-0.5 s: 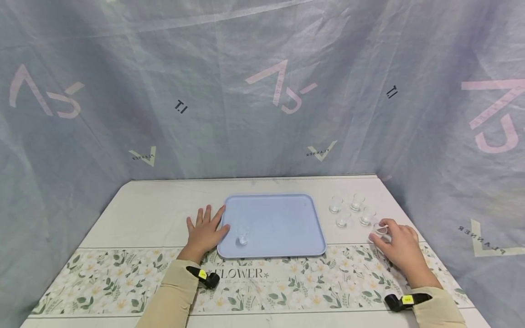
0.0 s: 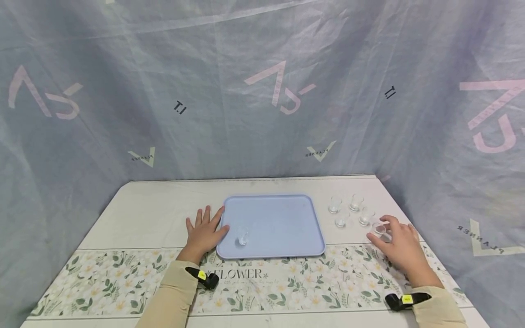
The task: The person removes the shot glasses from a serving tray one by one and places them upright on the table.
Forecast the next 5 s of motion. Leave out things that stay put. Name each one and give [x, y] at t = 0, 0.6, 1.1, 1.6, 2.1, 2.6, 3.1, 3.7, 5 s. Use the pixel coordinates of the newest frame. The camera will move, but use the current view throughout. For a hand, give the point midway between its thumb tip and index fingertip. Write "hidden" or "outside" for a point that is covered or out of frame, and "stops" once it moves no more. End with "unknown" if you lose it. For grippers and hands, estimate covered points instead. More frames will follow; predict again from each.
clear shot glass: [242, 236] [242, 236] [242, 236] [242, 236] [242, 236] [243, 234] [246, 235] [301, 232] hidden
right hand: [376, 227] [354, 207] [302, 209] [266, 220] [242, 231] [240, 233] [246, 235] [299, 230] unknown

